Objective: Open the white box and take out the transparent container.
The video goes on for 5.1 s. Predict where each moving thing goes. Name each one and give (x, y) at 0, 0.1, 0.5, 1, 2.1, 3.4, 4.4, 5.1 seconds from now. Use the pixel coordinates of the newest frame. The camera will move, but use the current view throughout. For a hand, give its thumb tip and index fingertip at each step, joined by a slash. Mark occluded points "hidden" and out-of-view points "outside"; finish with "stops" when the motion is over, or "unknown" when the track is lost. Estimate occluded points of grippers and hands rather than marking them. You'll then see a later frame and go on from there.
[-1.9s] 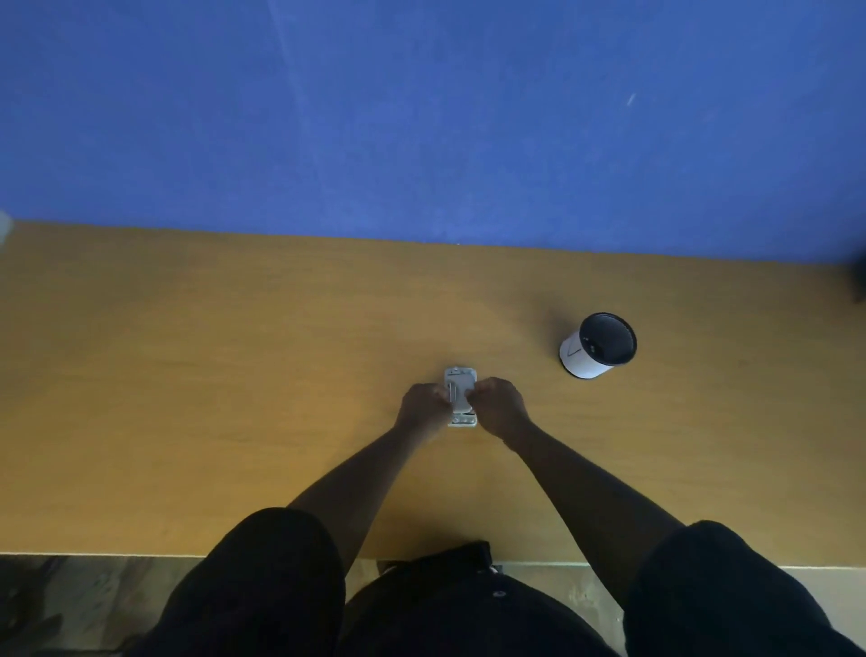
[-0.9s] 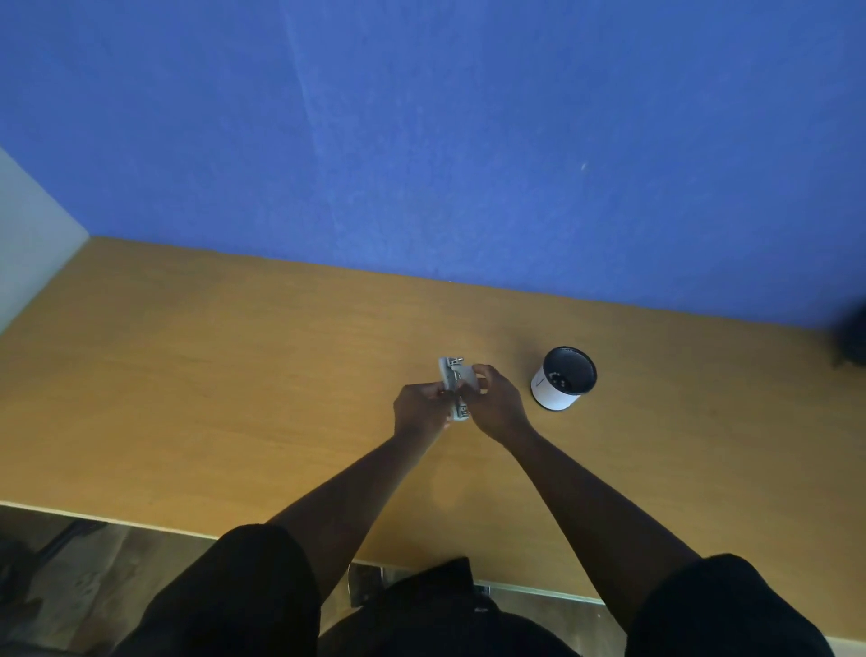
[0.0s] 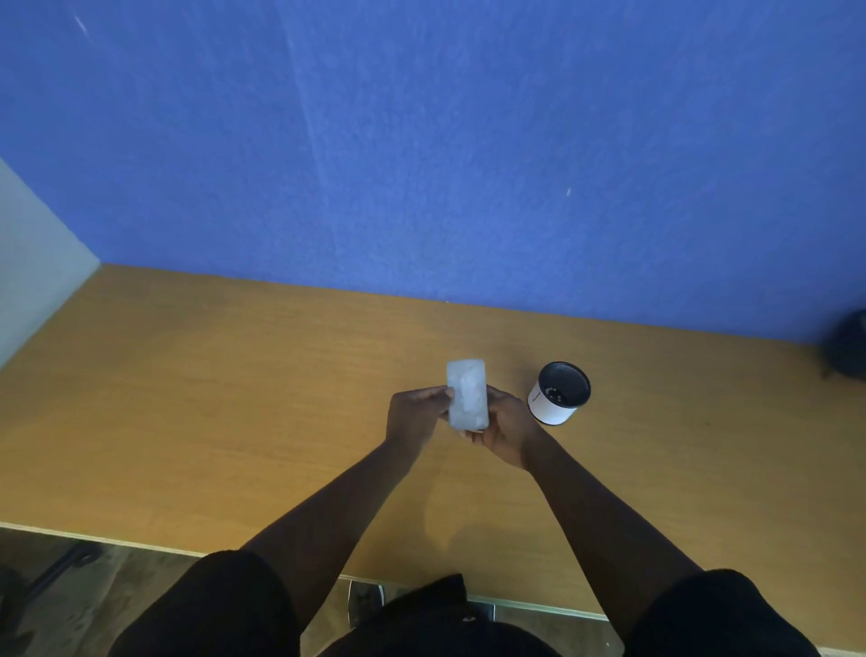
white box-shaped hole punch: (468, 396) (467, 397) (461, 394) (465, 388) (446, 383) (447, 366) (462, 370) (470, 371)
transparent plastic tray: (467, 394) (466, 396) (457, 392) (455, 388) hidden hidden (435, 379) (424, 379)
left hand: (451, 393)/(452, 393) (451, 396)/(449, 395) (448, 393)/(449, 392) (453, 393)/(457, 393) (425, 359)/(442, 366) (430, 387)/(448, 369) (421, 405)/(436, 384) (408, 403)/(423, 383)
right hand: (470, 396)/(450, 398) (470, 400)/(449, 398) (467, 400)/(453, 390) (467, 383)/(459, 380) (450, 365)/(445, 370) (457, 345)/(452, 357) (473, 367)/(464, 364) (476, 379)/(459, 367)

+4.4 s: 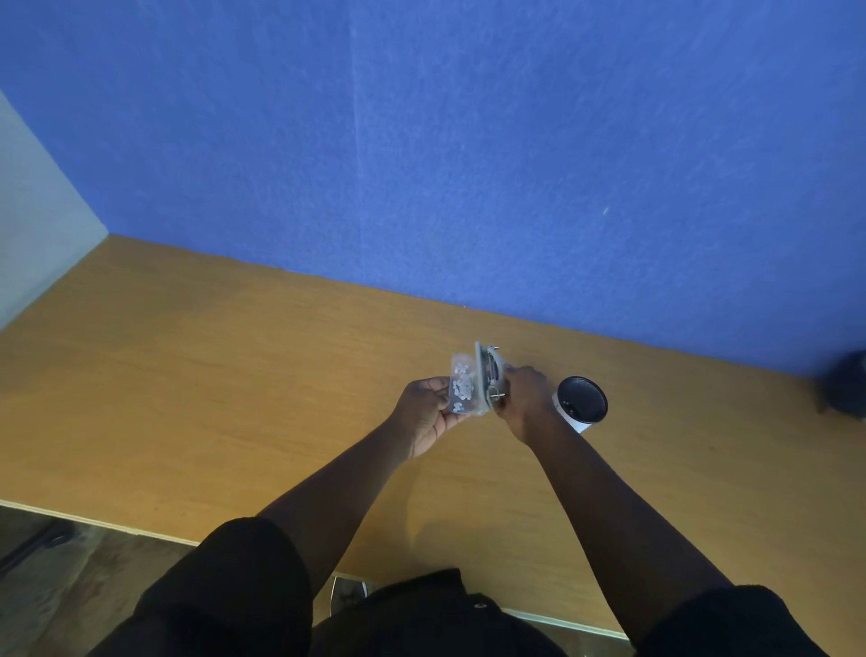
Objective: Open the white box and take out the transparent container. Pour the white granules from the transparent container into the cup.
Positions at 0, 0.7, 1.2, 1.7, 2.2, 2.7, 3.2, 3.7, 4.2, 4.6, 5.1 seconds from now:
white box-shaped hole punch: (489, 378) (496, 380) (481, 410) (466, 425) (471, 420) stops
transparent plastic tray: (463, 385) (451, 383) (438, 375) (440, 375) (448, 383) (514, 378) (584, 372) (588, 379) (590, 382) (595, 384) (598, 388)
left hand: (448, 409)/(462, 390) (434, 406)/(449, 387) (421, 399)/(434, 381) (424, 395)/(437, 380) (432, 402)/(442, 387) (502, 391)/(516, 385) (566, 375)/(567, 381) (570, 377)/(570, 380) (565, 389)/(573, 382) (579, 397)/(586, 391) (590, 375)/(587, 382)
right hand: (500, 376)/(493, 372) (503, 388)/(487, 374) (495, 398)/(483, 408) (478, 412)/(473, 421) (483, 414)/(487, 422) (540, 373)/(530, 367) (611, 369)/(599, 361) (613, 377)/(603, 371) (611, 384)/(603, 375) (617, 388)/(607, 383) (623, 395)/(607, 385)

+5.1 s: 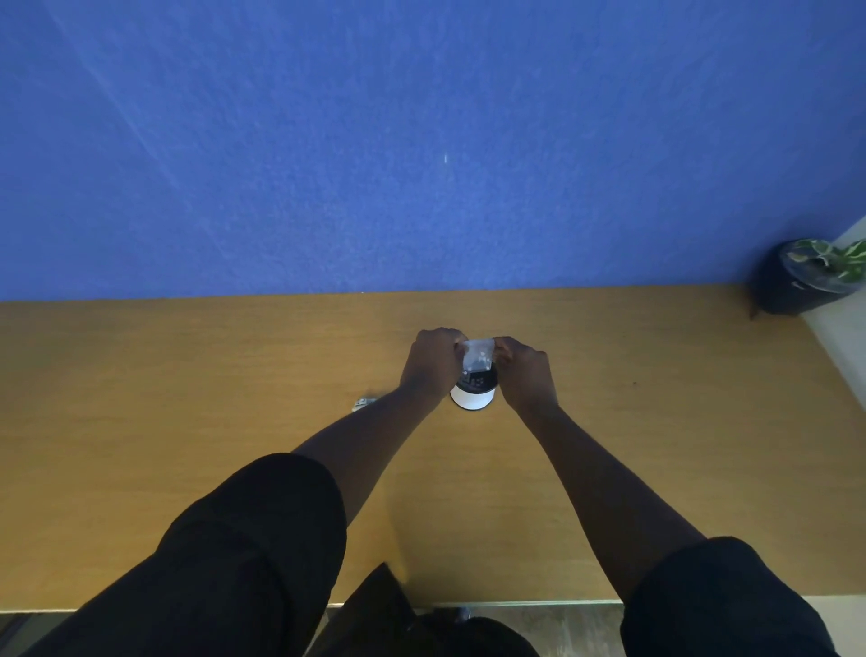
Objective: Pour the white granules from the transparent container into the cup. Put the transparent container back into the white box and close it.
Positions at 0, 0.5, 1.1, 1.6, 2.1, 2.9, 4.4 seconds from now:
white box-shaped hole punch: (364, 405) (364, 405) (364, 405) (364, 405) (364, 405) (364, 405) (343, 394)
transparent plastic tray: (478, 355) (478, 355) (476, 354) (472, 356) (473, 357) (369, 369) (306, 408)
left hand: (461, 344)/(463, 352) (459, 351)/(461, 366) (452, 353)/(462, 362) (448, 356)/(460, 359) (450, 353)/(457, 353) (362, 370)/(361, 370) (294, 403)/(304, 404)
right hand: (507, 356)/(492, 348) (506, 363)/(499, 360) (503, 367)/(485, 361) (499, 363)/(494, 337) (500, 359)/(492, 342) (388, 379)/(387, 377) (356, 384)/(350, 384)

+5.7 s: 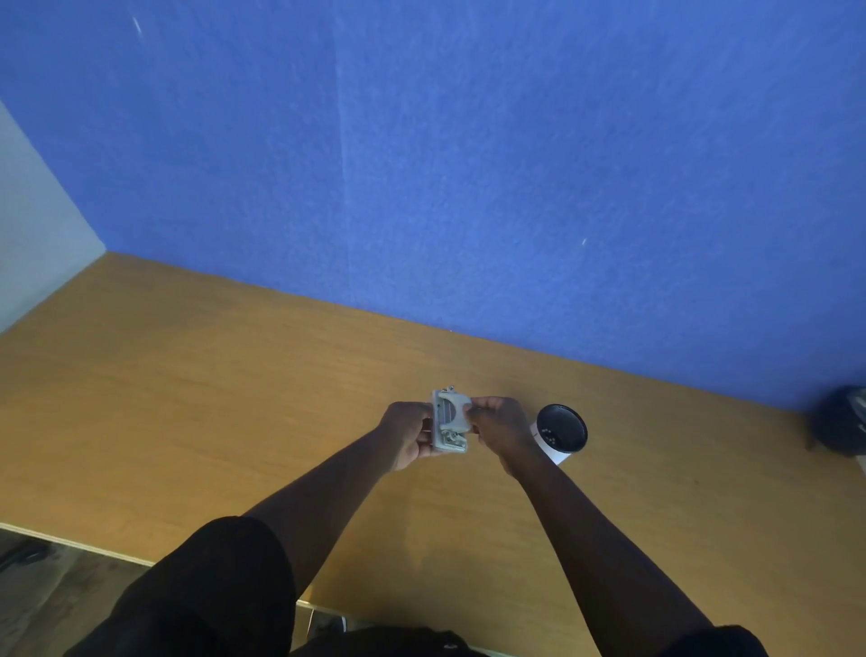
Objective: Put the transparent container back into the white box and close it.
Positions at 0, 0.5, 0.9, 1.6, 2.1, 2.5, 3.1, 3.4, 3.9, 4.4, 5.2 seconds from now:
white box-shaped hole punch: (452, 420) (444, 417) (444, 414) (433, 409) (432, 405) (428, 404) (431, 405) (433, 410) (421, 399) (427, 401) (432, 391)
left hand: (432, 416)/(450, 420) (423, 410)/(437, 415) (431, 425)/(442, 419) (426, 429)/(429, 414) (410, 397)/(426, 399) (413, 379)/(417, 389) (418, 378)/(426, 385) (431, 394)/(436, 395) (415, 384)/(424, 390) (416, 378)/(416, 383) (410, 374)/(416, 378)
right hand: (467, 407)/(462, 408) (460, 401)/(457, 402) (459, 397)/(457, 398) (458, 427)/(452, 430) (458, 439)/(451, 433) (457, 419)/(447, 419) (449, 380)/(446, 380) (452, 381)/(448, 384) (442, 409)/(437, 407) (451, 397)/(442, 390) (463, 388)/(459, 385)

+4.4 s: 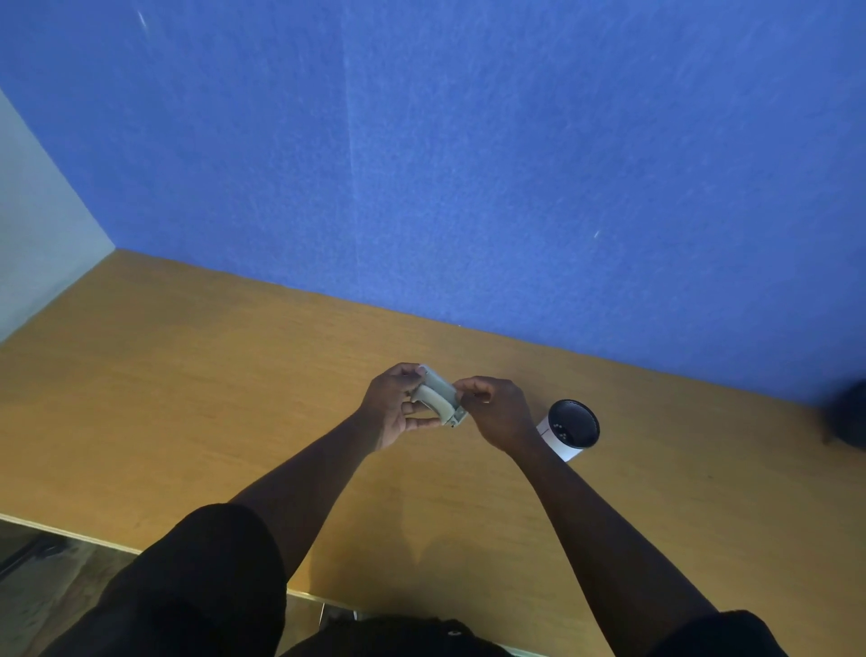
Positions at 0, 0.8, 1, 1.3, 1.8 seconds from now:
white box-shaped hole punch: (438, 397) (443, 387) (450, 385) (447, 394) (451, 440)
left hand: (427, 374)/(427, 379) (420, 370)/(426, 374) (428, 361)/(439, 374) (457, 389)/(454, 378) (464, 434)/(451, 437)
right hand: (463, 393)/(453, 386) (474, 384)/(470, 381) (482, 382)/(476, 382) (466, 417)/(460, 411) (460, 434)/(456, 443)

